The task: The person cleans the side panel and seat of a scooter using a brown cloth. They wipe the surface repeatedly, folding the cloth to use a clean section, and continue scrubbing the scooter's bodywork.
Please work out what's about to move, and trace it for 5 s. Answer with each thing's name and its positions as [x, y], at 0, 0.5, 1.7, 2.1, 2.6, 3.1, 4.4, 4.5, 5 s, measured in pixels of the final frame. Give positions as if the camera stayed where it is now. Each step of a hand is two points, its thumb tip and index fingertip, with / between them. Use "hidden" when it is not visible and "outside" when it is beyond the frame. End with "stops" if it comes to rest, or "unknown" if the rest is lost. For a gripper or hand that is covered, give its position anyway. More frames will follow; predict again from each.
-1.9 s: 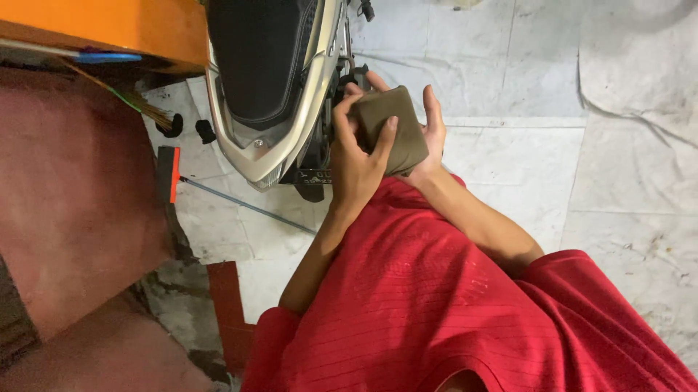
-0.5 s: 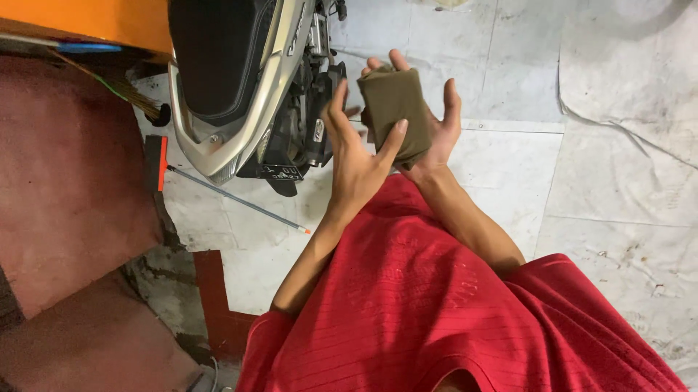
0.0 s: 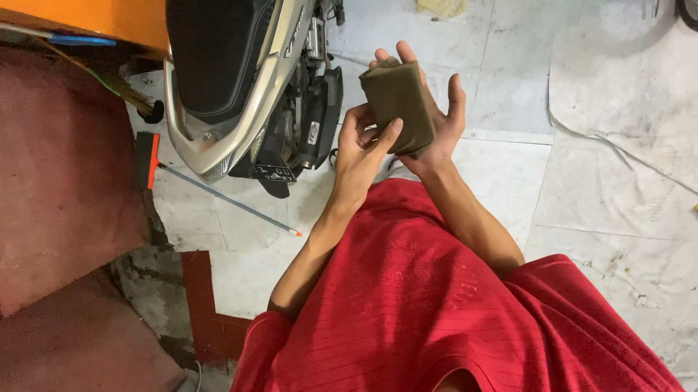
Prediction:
folded brown cloth: [398, 106] [399, 95] [411, 81] [397, 87] [404, 98] [397, 171] [390, 168] [390, 170] [387, 181]
left hand: [396, 124]/[383, 105] [403, 117]/[366, 91] [396, 143]/[401, 128] [412, 145]/[401, 128] [407, 174]/[407, 151] [375, 138]/[358, 144] [354, 133]/[342, 150] [362, 140]/[348, 155] [357, 150]/[365, 158]
right hand: [460, 79]/[399, 44] [450, 81]/[394, 50] [442, 70]/[399, 50] [428, 85]/[412, 36] [440, 87]/[405, 45] [429, 164]/[369, 101] [418, 162]/[358, 113] [415, 163]/[355, 119] [411, 175]/[347, 133]

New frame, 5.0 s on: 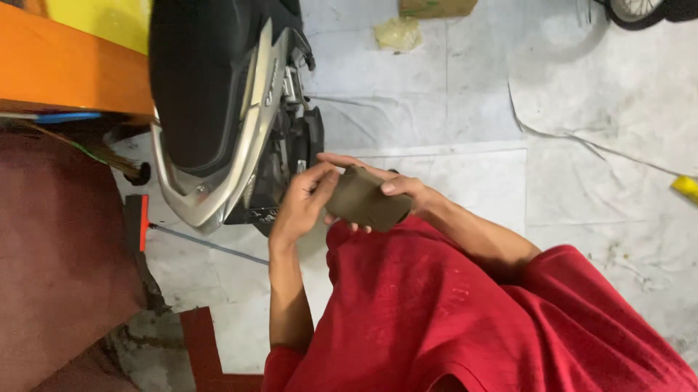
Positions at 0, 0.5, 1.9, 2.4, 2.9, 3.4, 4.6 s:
folded brown cloth: [366, 199] [370, 199] [294, 200] [298, 182] [317, 162] [317, 188] [344, 204]
left hand: [335, 175]/[343, 182] [346, 176]/[328, 169] [292, 194]/[276, 169] [306, 211]/[306, 184] [328, 183]/[332, 168] [325, 210]/[334, 199] [347, 211]/[353, 177]
right hand: [385, 190]/[322, 161] [384, 196]/[332, 160] [311, 176]/[291, 173] [315, 168]/[297, 148] [334, 158]/[312, 130] [331, 181]/[308, 159] [365, 193]/[345, 175]

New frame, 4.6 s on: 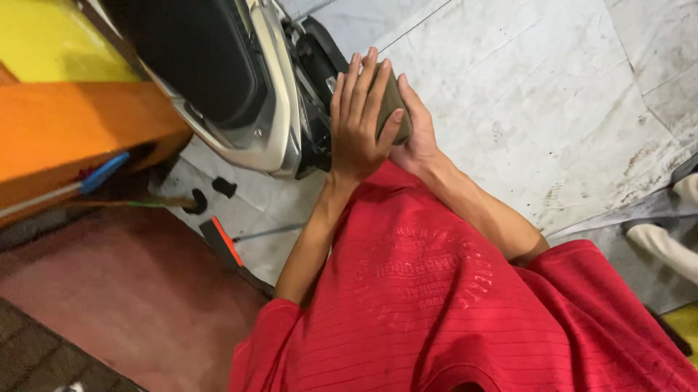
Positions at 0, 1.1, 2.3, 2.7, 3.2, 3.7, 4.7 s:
folded brown cloth: [389, 106] [364, 100] [298, 79] [290, 67] [299, 86] [284, 51] [293, 63]
left hand: [399, 109]/[384, 63] [400, 150]/[393, 115] [238, 50]/[197, 39] [228, 41]/[188, 31] [226, 34]/[185, 27] [230, 36]/[191, 27] [232, 39]/[192, 31]
right hand: [407, 76]/[371, 71] [376, 84]/[358, 97] [301, 66]/[294, 68] [291, 60]/[292, 57] [299, 80]/[300, 74] [290, 39]/[281, 37] [291, 60]/[290, 56]

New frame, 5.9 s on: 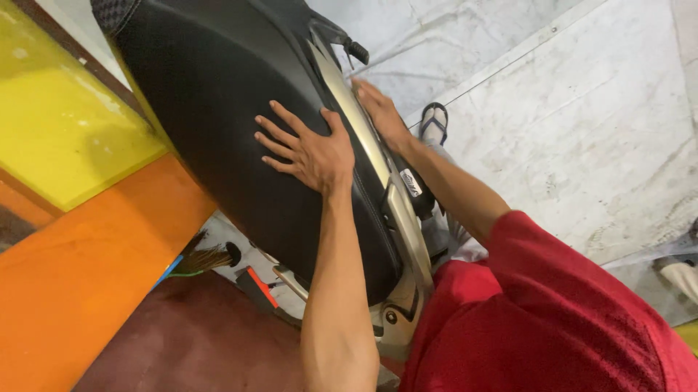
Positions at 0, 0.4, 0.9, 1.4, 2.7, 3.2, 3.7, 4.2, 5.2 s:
folded brown cloth: hidden hidden hidden hidden [399, 169] [364, 90] [367, 95] [393, 142] [388, 131]
right hand: [360, 94]/[352, 84] [376, 121]/[367, 111] [377, 124]/[367, 114] [365, 98]/[354, 87] [406, 154]/[395, 142] [378, 79]/[362, 71] [380, 82]/[361, 77] [407, 127]/[383, 121] [387, 121]/[379, 114]

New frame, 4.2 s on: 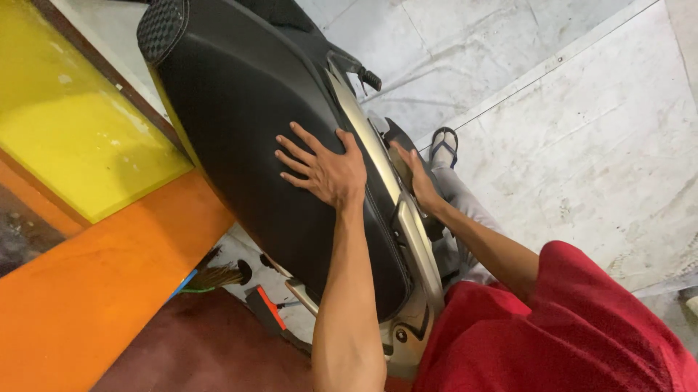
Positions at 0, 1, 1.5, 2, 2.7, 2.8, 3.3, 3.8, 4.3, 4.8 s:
folded brown cloth: [399, 163] [395, 153] [340, 75] [358, 144] [342, 93] [349, 108] [376, 162] [365, 136] hidden hidden
right hand: [413, 150]/[390, 144] [394, 144]/[387, 137] [344, 75]/[339, 69] [362, 159]/[359, 129] [339, 104]/[334, 86] [349, 123]/[341, 105] [378, 183]/[367, 164] [362, 155]/[363, 122] [363, 153]/[348, 126] [339, 105]/[328, 83]

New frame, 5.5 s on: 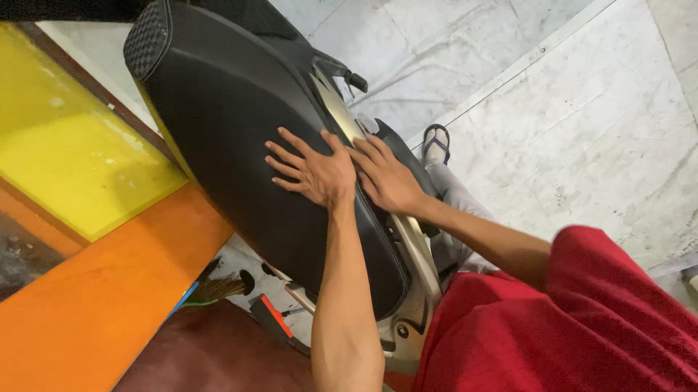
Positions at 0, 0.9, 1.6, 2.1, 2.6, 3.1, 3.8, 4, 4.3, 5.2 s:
folded brown cloth: hidden hidden hidden hidden [355, 140] [360, 137] [372, 152] [358, 125] [346, 115] hidden
right hand: [362, 177]/[350, 150] [360, 184]/[347, 157] [337, 135]/[326, 110] [336, 141]/[332, 113] [347, 155]/[346, 119] [358, 146]/[353, 117] [371, 162]/[364, 133] [353, 135]/[350, 108] [341, 127]/[339, 97] [339, 128]/[331, 100]

